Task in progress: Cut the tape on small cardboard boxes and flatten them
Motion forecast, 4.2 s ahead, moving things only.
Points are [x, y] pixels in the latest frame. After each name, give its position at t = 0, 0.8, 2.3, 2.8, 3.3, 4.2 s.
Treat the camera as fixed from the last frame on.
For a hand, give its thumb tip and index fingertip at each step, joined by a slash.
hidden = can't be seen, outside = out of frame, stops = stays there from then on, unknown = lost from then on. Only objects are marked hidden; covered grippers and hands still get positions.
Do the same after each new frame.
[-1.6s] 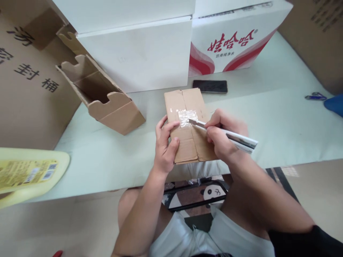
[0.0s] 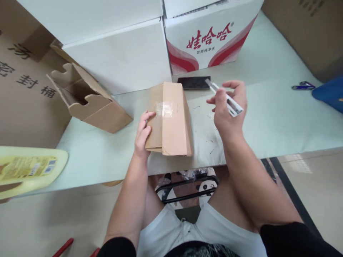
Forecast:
small taped cardboard box: [169, 119] [160, 115] [171, 115] [154, 131] [162, 142] [155, 101]
white utility knife: [225, 99] [199, 103] stops
right hand: [218, 89]/[219, 88] [190, 120]/[188, 122] [217, 105]/[205, 104] [211, 106]/[200, 116] [187, 125]/[192, 107] [203, 123]/[192, 114]

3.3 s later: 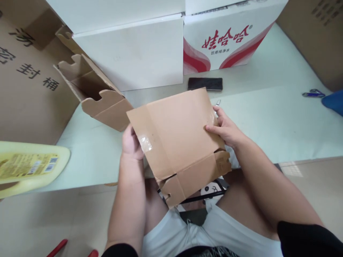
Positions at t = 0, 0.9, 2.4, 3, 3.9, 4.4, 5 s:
small taped cardboard box: [178, 143] [181, 100] [258, 50] stops
small cardboard box with tabbed flaps: [94, 93] [94, 93] [94, 93] [94, 93] [134, 122] [165, 144] [179, 136]
right hand: [204, 127]/[207, 108] [225, 125]/[209, 115] unknown

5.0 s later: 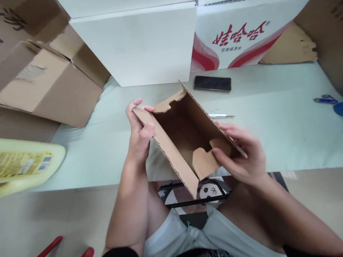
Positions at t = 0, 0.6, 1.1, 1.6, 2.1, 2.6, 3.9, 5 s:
white utility knife: [220, 116] [220, 116] [220, 116] [220, 116] [220, 116] hidden [212, 117] [239, 139]
small cardboard box with tabbed flaps: [188, 139] [184, 137] [192, 137] [189, 136] [169, 126] [178, 117] [179, 117] [199, 122]
left hand: [152, 127]/[141, 103] [153, 133]/[143, 97] [176, 128]/[172, 113] [186, 137]/[185, 123] [153, 121]/[153, 111] [141, 115]/[156, 107] [170, 131]/[175, 121] [197, 142]/[202, 129]
right hand: [214, 149]/[222, 134] [222, 158]/[205, 145] [229, 154]/[211, 139] [212, 156]/[202, 146] [214, 135]/[199, 130] [217, 122]/[210, 105] [217, 120]/[213, 116] [214, 128]/[217, 128]

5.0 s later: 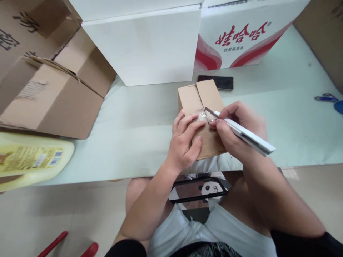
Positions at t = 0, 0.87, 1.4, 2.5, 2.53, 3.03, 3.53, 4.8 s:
white utility knife: [241, 132] [242, 136] [267, 140] [221, 121] stops
small cardboard box with tabbed flaps: [203, 118] [203, 118] [206, 119] [181, 113] [181, 115] [180, 110] [178, 112] [172, 115]
left hand: [201, 137]/[206, 124] [201, 137]/[206, 124] [201, 136]/[205, 123] [155, 118]/[158, 113] [152, 118]/[157, 113] [147, 120]/[150, 126] unknown
right hand: [217, 123]/[221, 123] [218, 126]/[222, 126] [231, 128]/[237, 131] [215, 125]/[207, 120] [215, 127]/[208, 118] [212, 126]/[221, 128] [229, 112]/[218, 116] [240, 107]/[236, 106]

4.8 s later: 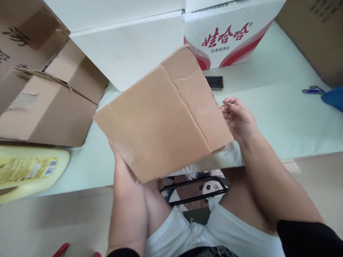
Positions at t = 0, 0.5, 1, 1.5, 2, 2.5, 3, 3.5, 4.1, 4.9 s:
small cardboard box with tabbed flaps: [163, 118] [184, 146] [181, 132] [166, 101] [165, 101] [169, 104] [168, 103] [156, 102] [164, 111] [240, 45]
right hand: [226, 105]/[224, 104] [211, 122]/[213, 122] [231, 106]/[211, 116] [197, 137]/[192, 127] [197, 132]/[189, 127] [203, 123]/[197, 113] [204, 115]/[202, 113] [195, 123]/[192, 120] [211, 124]/[209, 121] unknown

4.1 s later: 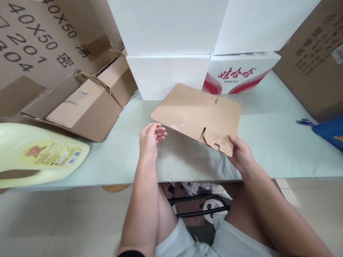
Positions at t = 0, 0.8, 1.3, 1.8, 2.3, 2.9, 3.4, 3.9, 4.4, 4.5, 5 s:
small cardboard box with tabbed flaps: [197, 118] [248, 88] [278, 70] stops
small cardboard box with torn patch: [78, 109] [78, 109] [78, 109] [78, 109] [78, 109] [126, 115] [153, 119] [153, 119] [153, 119] [153, 119] [179, 114]
small open cardboard box: [118, 79] [118, 79] [118, 79] [118, 79] [118, 79] [118, 79] [118, 79] [114, 88] [128, 107] [129, 104] [129, 104]
left hand: [157, 122]/[159, 126] [161, 123]/[162, 126] [155, 124]/[157, 128] [146, 125]/[150, 129] [127, 126]/[132, 132] [53, 166]/[69, 174] [76, 148]/[84, 157] [75, 148]/[82, 156] [78, 145]/[86, 155] [85, 144]/[90, 153] [119, 131]/[122, 142]

